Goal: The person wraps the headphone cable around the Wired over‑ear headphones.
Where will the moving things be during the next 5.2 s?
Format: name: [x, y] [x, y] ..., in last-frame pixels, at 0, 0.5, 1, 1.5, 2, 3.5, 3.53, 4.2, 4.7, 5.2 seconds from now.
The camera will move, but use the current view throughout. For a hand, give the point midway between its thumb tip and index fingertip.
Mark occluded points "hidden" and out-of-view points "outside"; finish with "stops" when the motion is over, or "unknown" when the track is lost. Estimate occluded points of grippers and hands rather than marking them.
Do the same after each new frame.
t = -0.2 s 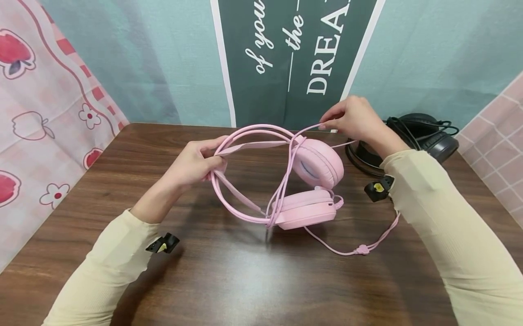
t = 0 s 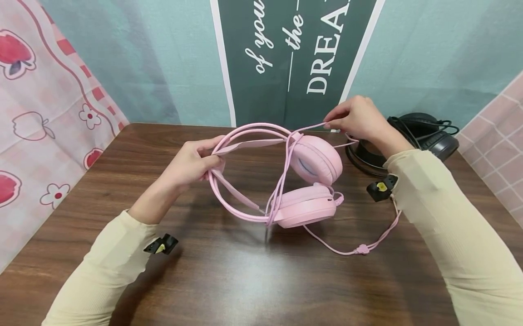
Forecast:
pink wired over-ear headphones: [282, 177] [280, 174] [276, 164] [263, 148] [260, 141] [231, 104] [232, 103] [228, 105] [225, 108] [222, 108]
left hand: [229, 150] [225, 150] [219, 149] [208, 146] [207, 145] [185, 136] [185, 137] [187, 141] [188, 147] [189, 145]
right hand: [332, 123] [344, 119] [350, 125] [357, 126] [358, 132] [361, 137] [362, 137] [351, 153] [340, 160] [331, 170]

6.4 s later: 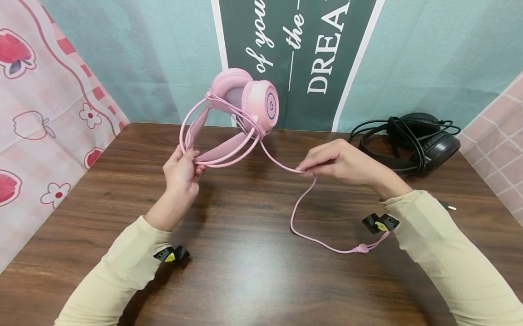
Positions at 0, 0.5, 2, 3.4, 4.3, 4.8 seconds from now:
pink wired over-ear headphones: [231, 116] [247, 127] [272, 155] [276, 167] [280, 170] [280, 168]
left hand: [196, 146] [200, 146] [215, 147] [220, 157] [223, 161] [222, 162]
right hand: [309, 174] [309, 158] [317, 153] [336, 132] [336, 125] [334, 120]

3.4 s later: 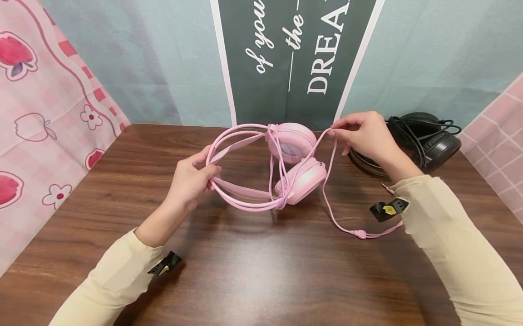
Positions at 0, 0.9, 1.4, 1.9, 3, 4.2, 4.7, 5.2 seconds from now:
pink wired over-ear headphones: [276, 168] [280, 170] [280, 168] [286, 176] [299, 193] [295, 182] [289, 172] [288, 166]
left hand: [220, 158] [223, 161] [222, 162] [227, 166] [238, 173] [236, 173] [232, 173] [230, 169]
right hand: [336, 132] [336, 125] [334, 120] [334, 127] [341, 121] [342, 136] [341, 143] [346, 137]

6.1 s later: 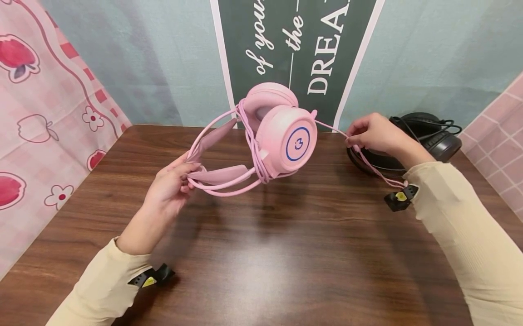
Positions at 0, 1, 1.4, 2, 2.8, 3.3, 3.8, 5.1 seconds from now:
pink wired over-ear headphones: [256, 141] [234, 122] [227, 121] [232, 119] [244, 122] [250, 131] [260, 142] [286, 167]
left hand: [202, 158] [188, 152] [184, 154] [195, 159] [206, 157] [210, 161] [214, 163] [231, 173]
right hand: [354, 141] [364, 154] [365, 149] [342, 169] [324, 188] [327, 175] [325, 162] [329, 150]

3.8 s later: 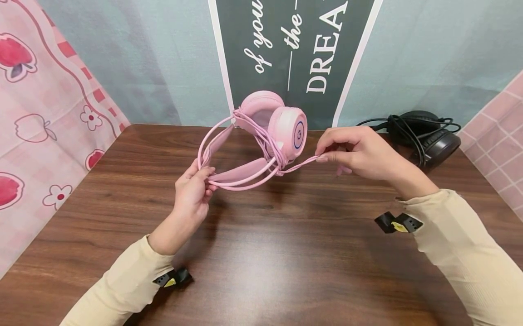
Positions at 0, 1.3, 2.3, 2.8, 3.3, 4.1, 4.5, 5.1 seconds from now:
pink wired over-ear headphones: [258, 140] [284, 166] [292, 177] [292, 179] [292, 178] [286, 178] stops
left hand: [213, 162] [230, 172] [239, 176] [239, 177] [240, 177] [237, 176] [237, 178] [235, 183]
right hand: [324, 160] [328, 148] [313, 153] [305, 156] [303, 161] [330, 155] [336, 166] [338, 180]

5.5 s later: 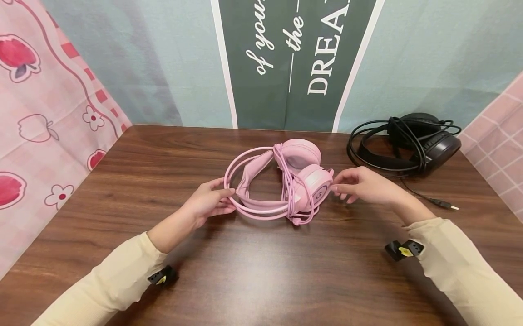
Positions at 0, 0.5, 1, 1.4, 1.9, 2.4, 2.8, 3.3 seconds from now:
pink wired over-ear headphones: [286, 180] [287, 178] [294, 171] [299, 164] [303, 155] [309, 148] stops
left hand: [235, 186] [237, 187] [245, 180] [253, 169] [261, 163] [271, 155] [275, 152] [274, 147]
right hand: [340, 190] [339, 191] [345, 182] [349, 175] [353, 166] [357, 158] [358, 153] [360, 151]

